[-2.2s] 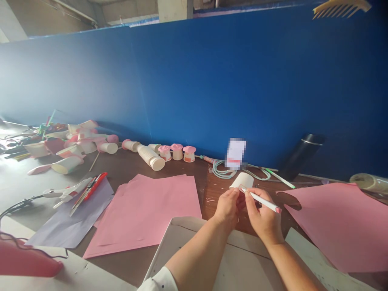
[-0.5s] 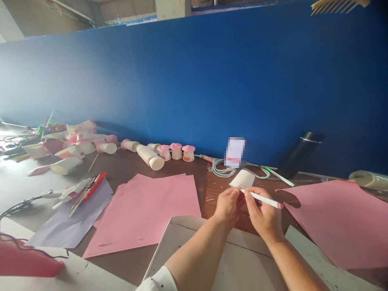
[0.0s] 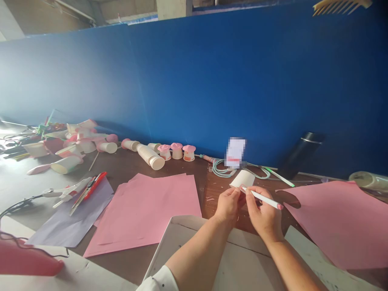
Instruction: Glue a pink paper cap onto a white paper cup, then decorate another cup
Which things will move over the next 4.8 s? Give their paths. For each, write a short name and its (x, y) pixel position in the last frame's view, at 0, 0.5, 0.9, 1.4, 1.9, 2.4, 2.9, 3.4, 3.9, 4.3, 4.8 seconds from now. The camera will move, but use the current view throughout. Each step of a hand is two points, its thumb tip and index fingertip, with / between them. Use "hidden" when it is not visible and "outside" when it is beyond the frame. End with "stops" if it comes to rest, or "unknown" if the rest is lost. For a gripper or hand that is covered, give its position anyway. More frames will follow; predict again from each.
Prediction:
left hand: (245, 186)/(246, 189) (244, 185)/(245, 190) (245, 186)/(245, 190) (245, 186)/(247, 190) (246, 186)/(246, 190) (246, 186)/(247, 191) (247, 187)/(246, 191) (244, 185)/(244, 189) (233, 185)/(236, 184) (234, 185)/(237, 184) (235, 184)/(239, 185)

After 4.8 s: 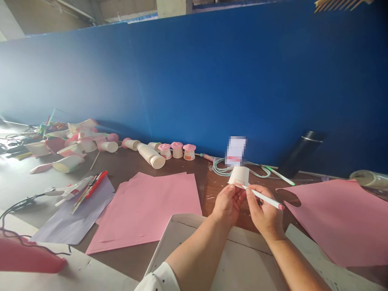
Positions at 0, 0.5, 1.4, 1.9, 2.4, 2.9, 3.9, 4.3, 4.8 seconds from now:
left hand: (235, 183)/(239, 184) (243, 185)/(241, 186) (241, 183)/(241, 186) (239, 185)/(241, 187) stops

